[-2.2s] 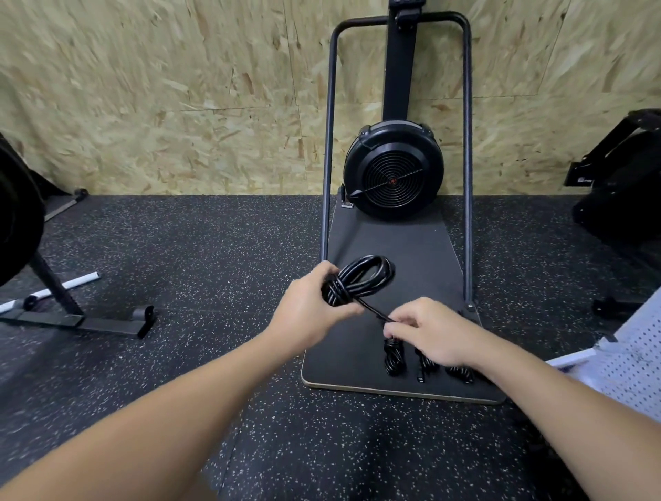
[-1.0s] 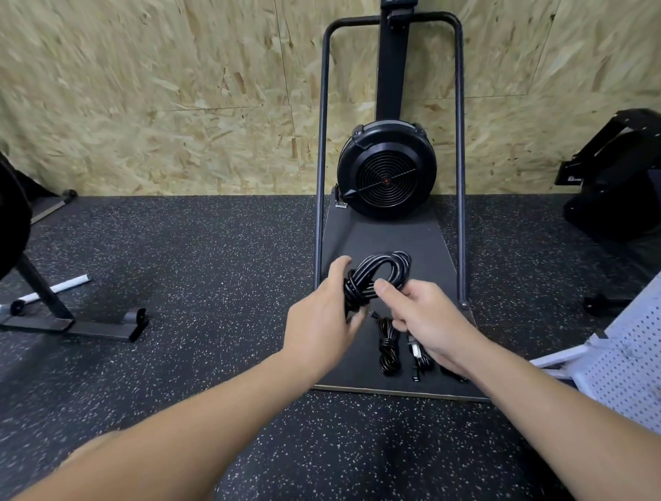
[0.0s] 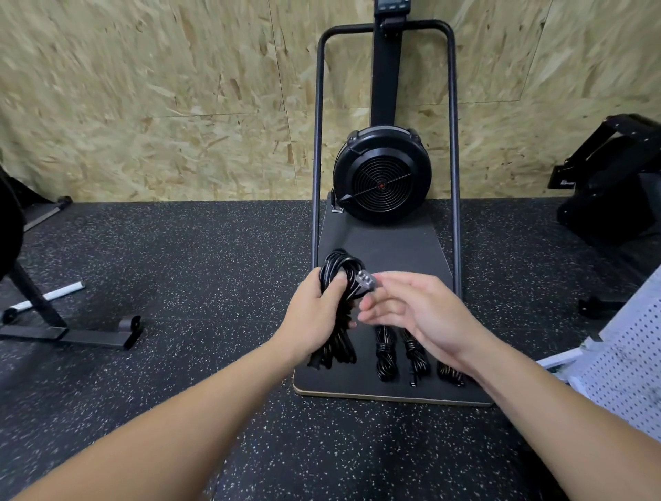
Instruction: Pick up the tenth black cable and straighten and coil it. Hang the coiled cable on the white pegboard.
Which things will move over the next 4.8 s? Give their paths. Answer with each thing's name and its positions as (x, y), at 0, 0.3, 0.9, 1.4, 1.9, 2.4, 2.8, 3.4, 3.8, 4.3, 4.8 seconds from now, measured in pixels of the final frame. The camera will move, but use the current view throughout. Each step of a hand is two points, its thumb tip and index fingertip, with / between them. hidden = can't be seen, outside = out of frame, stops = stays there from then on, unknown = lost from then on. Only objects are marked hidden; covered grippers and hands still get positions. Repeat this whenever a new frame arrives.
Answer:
bundled black power cable: (339, 310) (350, 314) (364, 311) (361, 316) (359, 316) (380, 322) (384, 308) (398, 340) (404, 341) (403, 339) (446, 316)
left hand: (342, 274)/(345, 285) (359, 284)/(363, 291) (343, 293)/(369, 281) (367, 300)/(373, 293) (361, 302)/(372, 292) (364, 313)/(387, 293) (366, 294)/(363, 295) (377, 307)/(369, 309) (394, 312)/(373, 305) (384, 284)/(372, 294) (449, 333)/(436, 289)
right hand: (382, 286)/(363, 288) (369, 289)/(374, 310) (384, 282)/(389, 309) (383, 286)/(396, 317) (380, 291)/(389, 319) (385, 286)/(397, 314) (357, 304)/(377, 277) (396, 322)/(380, 296) (403, 322)/(387, 308) (408, 323)/(393, 292) (452, 304)/(443, 280)

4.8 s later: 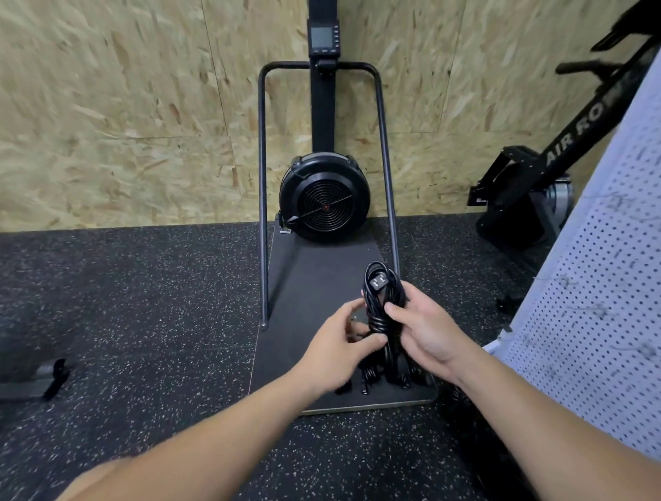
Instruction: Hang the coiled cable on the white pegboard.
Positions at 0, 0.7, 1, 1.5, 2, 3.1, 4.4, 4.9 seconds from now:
bundled black power cable: (384, 322) (440, 338) (469, 313) (538, 232) (577, 216) (590, 217) stops
bundled black power cable: (398, 376) (398, 376) (398, 376) (398, 376) (398, 376) (398, 376) (411, 354) (488, 326)
bundled black power cable: (413, 368) (413, 368) (413, 368) (413, 368) (413, 368) (413, 368) (440, 317) (561, 271)
left hand: (385, 336)/(372, 299) (448, 351)/(455, 348) (475, 326)/(487, 324) (534, 215)/(533, 243) (569, 196)/(559, 224) (410, 325)/(413, 332) (419, 345)/(410, 336) (494, 308)/(491, 300)
right hand: (387, 311)/(379, 290) (456, 361)/(444, 342) (480, 342)/(470, 318) (555, 238)/(555, 227) (591, 219)/(578, 210) (437, 338)/(436, 336) (432, 365)/(438, 351) (532, 325)/(527, 318)

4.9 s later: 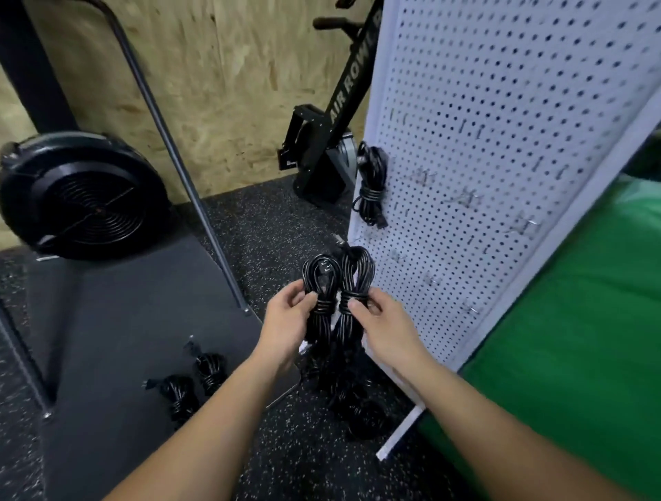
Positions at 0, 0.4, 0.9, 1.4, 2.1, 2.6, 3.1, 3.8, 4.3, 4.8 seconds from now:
bundled black power cable: (321, 303) (366, 264) (390, 210) (395, 203) (395, 197) (386, 204) (390, 192) (391, 208) (391, 218) (395, 221)
bundled black power cable: (354, 297) (406, 265) (432, 236) (442, 235) (443, 235) (443, 236) (444, 236) (441, 233) (443, 236) (448, 227)
left hand: (319, 293)/(315, 283) (354, 253)/(365, 245) (379, 189)/(395, 184) (383, 186)/(402, 183) (384, 179)/(403, 175) (379, 180)/(380, 180) (383, 169)/(397, 170) (379, 190)/(396, 184) (379, 198)/(401, 194) (385, 201)/(397, 197)
right hand: (353, 300)/(347, 293) (412, 265)/(403, 252) (437, 227)/(439, 210) (447, 229)/(448, 213) (449, 232)/(451, 210) (449, 232)/(452, 211) (450, 232)/(450, 210) (452, 237)/(455, 214) (449, 244)/(464, 221) (396, 226)/(403, 206)

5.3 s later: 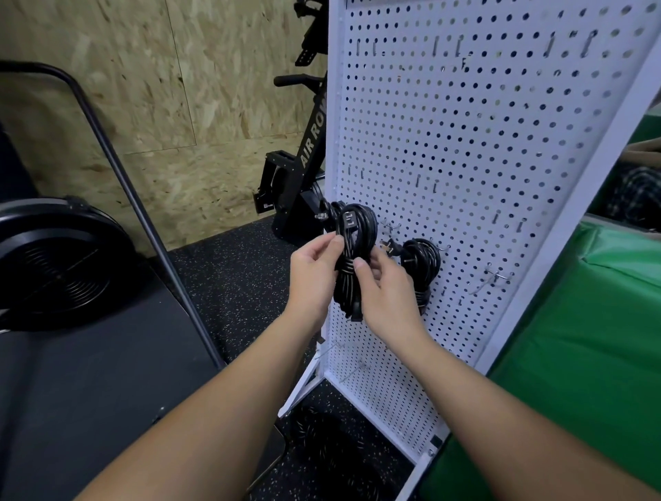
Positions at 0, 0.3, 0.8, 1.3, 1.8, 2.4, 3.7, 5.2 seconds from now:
bundled black power cable: hidden hidden hidden (181, 463) (198, 455) (304, 422) (470, 322) hidden
bundled black power cable: hidden hidden hidden (141, 494) (141, 494) (141, 494) (141, 494) (177, 487)
left hand: (340, 241)/(347, 238) (353, 245)/(367, 245) (312, 304)/(321, 303) (179, 465)/(177, 461) (203, 466)/(204, 462) (292, 423)/(299, 427) (460, 301)/(469, 314) (173, 491)/(167, 480)
right hand: (359, 259)/(366, 248) (369, 265)/(369, 266) (338, 337)/(367, 317) (209, 459)/(215, 445) (212, 463)/(210, 448) (306, 426)/(305, 414) (476, 333)/(487, 312) outside/(188, 474)

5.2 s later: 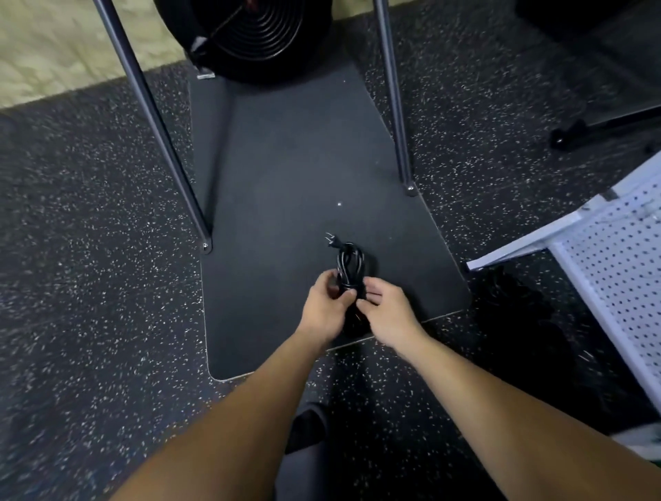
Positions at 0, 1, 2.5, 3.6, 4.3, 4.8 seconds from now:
bundled black power cable: (352, 287) outside outside stops
round coil of black cable: hidden hidden hidden (575, 369) (658, 256) outside
round coil of black cable: hidden hidden (617, 443) (593, 391) (641, 292) outside

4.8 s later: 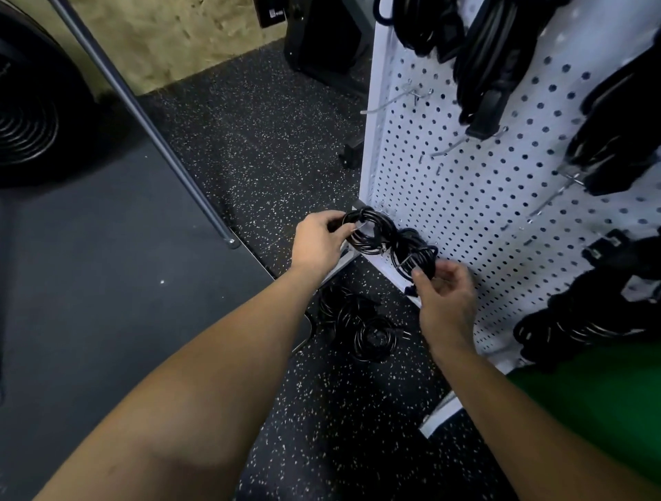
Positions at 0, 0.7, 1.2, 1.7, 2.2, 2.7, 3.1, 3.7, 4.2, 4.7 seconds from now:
round coil of black cable: (374, 339) (374, 339) (372, 343) (423, 279) (496, 216) (530, 218) stops
round coil of black cable: (349, 315) (349, 315) (349, 315) hidden hidden hidden hidden (353, 320) (354, 310) (392, 218)
left hand: (351, 225)/(352, 223) (364, 344)/(351, 345) (361, 349)/(357, 351) (391, 277)/(394, 252) (452, 214)/(461, 186) (503, 213)/(503, 180) (386, 295)/(380, 283) (337, 325)/(343, 320) (331, 293)/(336, 292) (351, 221)/(359, 190)
right hand: (421, 271)/(433, 264) (385, 331)/(397, 308) (392, 346)/(400, 326) (446, 314)/(443, 292) (525, 267)/(532, 238) (536, 251)/(508, 238) (413, 314)/(417, 294) (366, 332)/(358, 323) (373, 336)/(365, 318) (413, 253)/(411, 235)

